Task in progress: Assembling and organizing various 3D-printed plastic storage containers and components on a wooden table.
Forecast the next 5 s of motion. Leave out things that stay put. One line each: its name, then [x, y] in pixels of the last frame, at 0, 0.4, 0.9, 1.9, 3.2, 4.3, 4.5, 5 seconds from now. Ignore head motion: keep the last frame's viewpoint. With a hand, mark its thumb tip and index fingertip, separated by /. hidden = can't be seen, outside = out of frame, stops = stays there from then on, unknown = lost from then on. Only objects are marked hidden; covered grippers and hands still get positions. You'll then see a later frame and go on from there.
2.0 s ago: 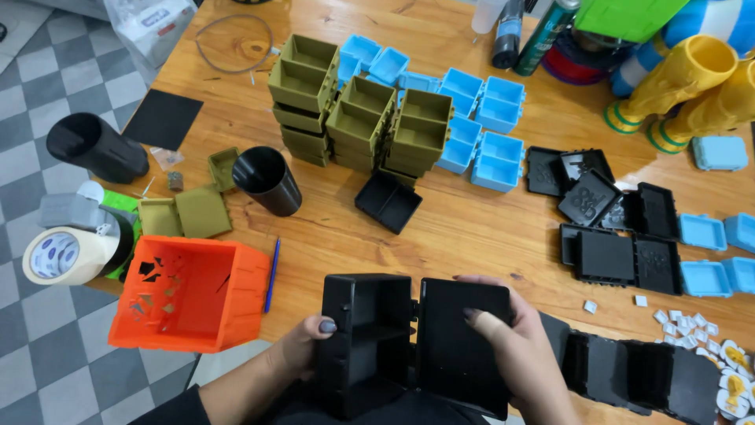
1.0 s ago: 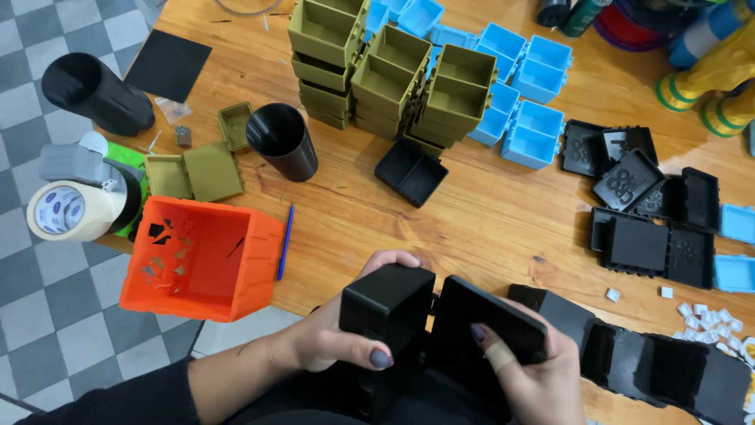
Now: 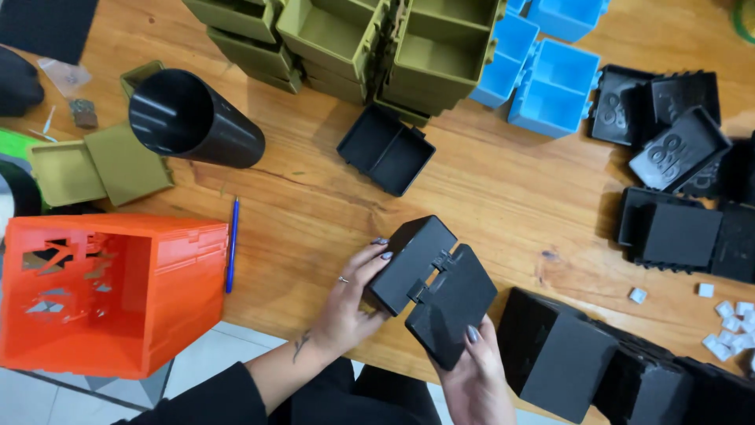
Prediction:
black hinged box with lid: [433, 287] [390, 321] [375, 370] [391, 368] [422, 279] [407, 260] [392, 263] [399, 283]
left hand: [396, 306]/[386, 260] [385, 335]/[396, 242] [371, 364]/[389, 305] [394, 301]/[417, 304] [423, 311]/[412, 257] [424, 298]/[406, 243] [407, 288]/[397, 245] [404, 292]/[370, 238]
right hand: [474, 333]/[463, 298] [430, 355]/[408, 317] [429, 399]/[367, 360] [427, 329]/[412, 292] [499, 270]/[426, 255] [403, 262]/[418, 236] [384, 240]/[409, 244] [373, 227]/[400, 221]

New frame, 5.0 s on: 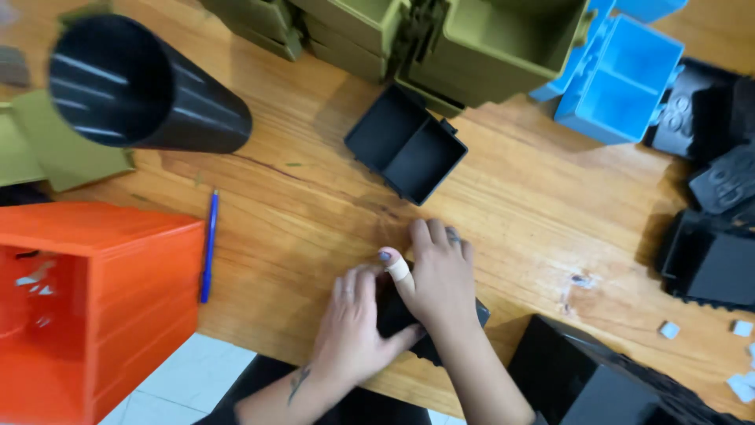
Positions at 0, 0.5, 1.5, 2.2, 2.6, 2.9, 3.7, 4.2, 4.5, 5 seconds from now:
black hinged box with lid: [413, 319] [404, 308] [435, 350] [445, 332] [423, 344] [441, 330] [462, 306] [469, 333] [426, 279] [420, 265]
left hand: [419, 330]/[382, 263] [421, 323]/[391, 261] [488, 266]/[480, 237] [500, 259]/[497, 251] [463, 249]/[456, 244] [412, 333]/[417, 303] [422, 292]/[428, 273] [461, 314]/[468, 279] [455, 302]/[458, 277] [458, 289]/[457, 266]
right hand: [385, 247]/[415, 239] [364, 250]/[386, 226] [495, 295]/[497, 288] [477, 297]/[480, 280] [486, 321]/[501, 298] [479, 363]/[477, 330] [502, 338]/[512, 314] [470, 327]/[495, 305] [465, 286]/[460, 265] [459, 277]/[453, 260]

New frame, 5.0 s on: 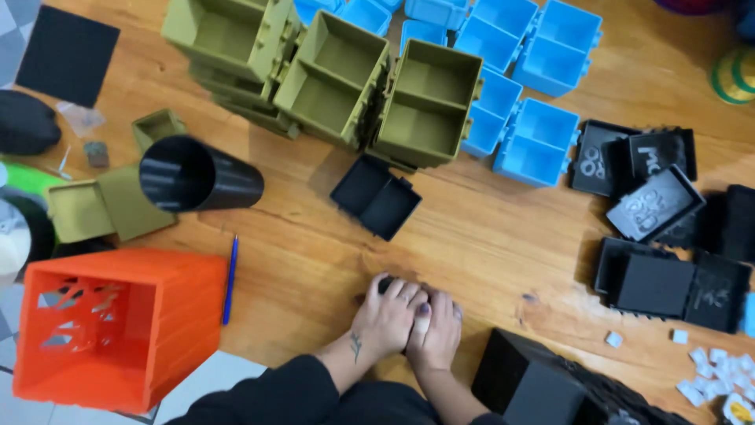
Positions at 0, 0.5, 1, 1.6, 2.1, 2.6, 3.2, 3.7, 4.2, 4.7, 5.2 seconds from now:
black hinged box with lid: [395, 297] [420, 323] outside outside outside outside outside outside outside outside outside
left hand: [424, 315]/[425, 297] [402, 361]/[427, 292] outside/[429, 353] outside outside outside outside outside outside outside outside
right hand: [423, 306]/[423, 292] [519, 386]/[516, 348] outside outside outside outside outside/[497, 413] outside outside outside outside

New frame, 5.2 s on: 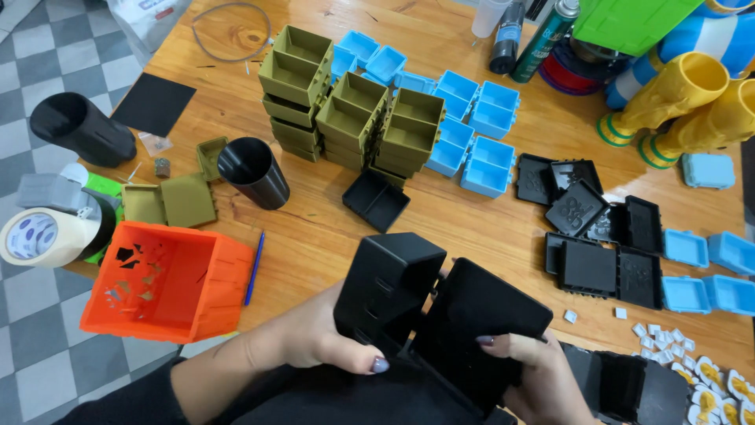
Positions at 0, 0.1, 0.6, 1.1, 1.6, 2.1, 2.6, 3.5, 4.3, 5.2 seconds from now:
black hinged box with lid: [431, 319] [437, 313] [418, 283] [432, 293] [425, 290] [431, 299] [409, 280] [409, 251] [411, 262] [529, 378]
left hand: [375, 364]/[412, 303] [389, 373]/[415, 266] [398, 360]/[412, 274] [398, 356]/[406, 236] [407, 334]/[402, 250] [406, 319]/[427, 248] [391, 301]/[406, 252] [368, 274]/[403, 255] [418, 283]/[417, 254] [515, 349]/[534, 312]
right hand: [496, 338]/[482, 323] [494, 337]/[481, 308] [443, 343]/[488, 238] [427, 337]/[448, 265] [440, 340]/[476, 239] [430, 347]/[460, 261] [422, 312]/[428, 255] [367, 285]/[366, 259] [379, 265]/[376, 260] [555, 413]/[565, 381]

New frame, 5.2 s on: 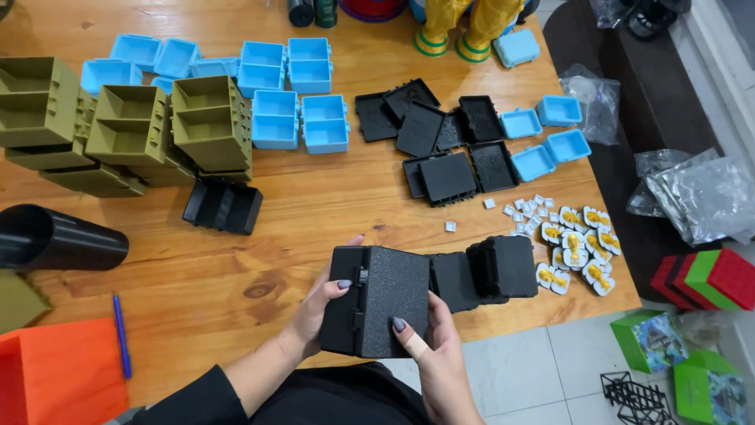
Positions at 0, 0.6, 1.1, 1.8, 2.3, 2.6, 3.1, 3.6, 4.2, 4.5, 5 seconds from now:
black hinged box with lid: [375, 301] [402, 298] [401, 292] [395, 286] [382, 268] stops
black two-compartment box base: [223, 205] [223, 205] [223, 205] [223, 205] [229, 222] [241, 242] [268, 271] [235, 258] [234, 263] [232, 264] [251, 273]
black box lid: [447, 177] [447, 177] [447, 177] [447, 177] [447, 177] [446, 173] [441, 177] [246, 250] [253, 260] [253, 255] [266, 272]
left hand: [342, 284]/[363, 241] [394, 297]/[375, 226] [391, 290]/[378, 221] [387, 290]/[352, 248] [235, 246]/[243, 225] [235, 238]/[211, 215] [239, 286]/[236, 267] [215, 266]/[226, 255] [216, 262]/[235, 252] [235, 266]/[231, 250] [245, 272]/[240, 261]
right hand: [397, 321]/[411, 288] [430, 311]/[422, 296] [446, 296]/[429, 279] [412, 319]/[432, 274] unknown

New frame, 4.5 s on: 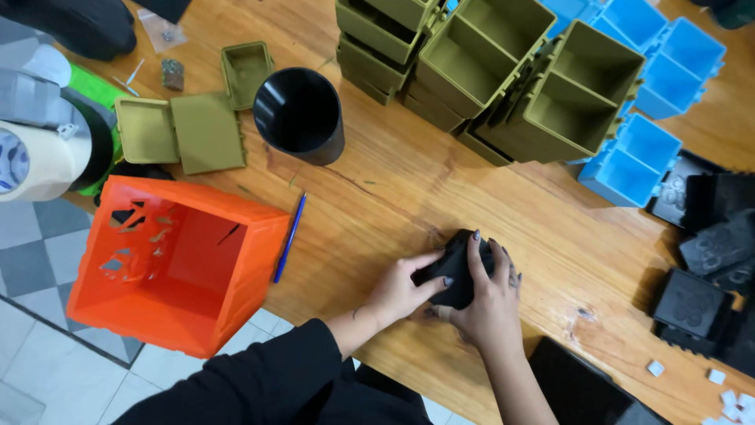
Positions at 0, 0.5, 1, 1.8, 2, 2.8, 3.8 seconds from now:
black two-compartment box base: [442, 274] [439, 292] [440, 271] [441, 279] [439, 276] [460, 308] outside
black box lid: [458, 272] [453, 298] [451, 289] [460, 281] [458, 281] [468, 307] outside
left hand: [447, 283]/[444, 252] [443, 285]/[437, 262] [440, 282]/[432, 260] [437, 292]/[421, 282] [435, 294]/[423, 286] [451, 311]/[435, 264] outside/[563, 376]
right hand: [432, 311]/[476, 235] [451, 241]/[474, 234] [433, 229]/[443, 217] [382, 245]/[401, 209] [381, 245]/[389, 210] [462, 358]/[485, 345] outside

